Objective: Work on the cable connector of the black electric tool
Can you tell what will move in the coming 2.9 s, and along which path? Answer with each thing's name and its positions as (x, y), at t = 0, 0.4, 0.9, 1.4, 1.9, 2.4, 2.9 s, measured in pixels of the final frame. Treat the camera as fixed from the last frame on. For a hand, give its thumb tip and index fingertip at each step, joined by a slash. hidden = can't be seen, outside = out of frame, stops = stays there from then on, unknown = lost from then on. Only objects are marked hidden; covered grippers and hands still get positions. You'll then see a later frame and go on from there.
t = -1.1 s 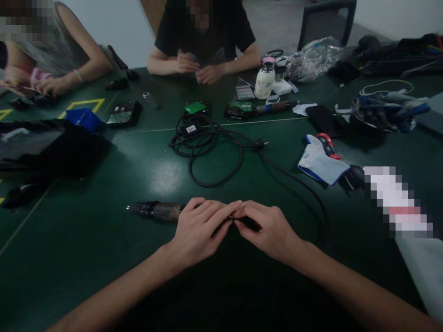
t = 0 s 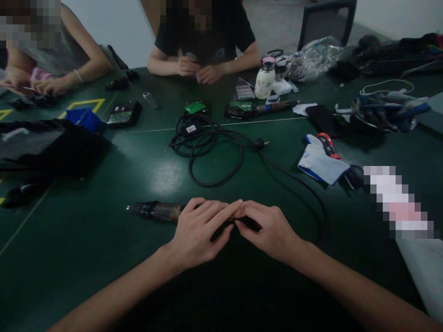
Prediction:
black electric screwdriver: (178, 213) (178, 212) (178, 212) (179, 212) (177, 211) (121, 201) (55, 216)
black power cable with connector: (242, 151) (242, 151) (242, 151) (243, 151) (243, 151) (241, 156) (238, 159)
left hand: (230, 221)/(242, 202) (229, 220)/(240, 199) (230, 217)/(238, 197) (228, 221)/(235, 216) (227, 217)/(231, 212) (175, 184)/(173, 182) (109, 168)/(103, 170)
right hand: (239, 222)/(236, 221) (239, 222)/(236, 220) (239, 221)/(237, 221) (241, 223)/(237, 219) (242, 217)/(239, 213) (255, 210)/(244, 203) (256, 205)/(246, 197)

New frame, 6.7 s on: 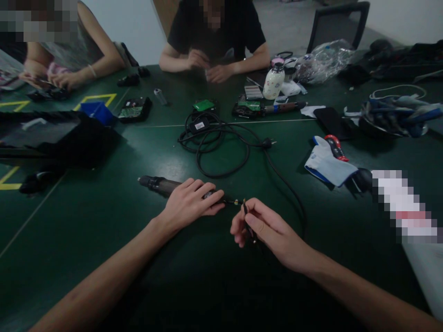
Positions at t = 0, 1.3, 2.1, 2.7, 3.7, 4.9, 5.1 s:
black electric screwdriver: (180, 190) (182, 214) (185, 214) stops
left hand: (220, 202)/(223, 192) (233, 228)/(236, 213) (238, 229)/(244, 218) stops
right hand: (246, 213)/(240, 220) (249, 226)/(260, 234) (250, 231)/(265, 240) (250, 229)/(261, 231) (251, 228)/(251, 228) stops

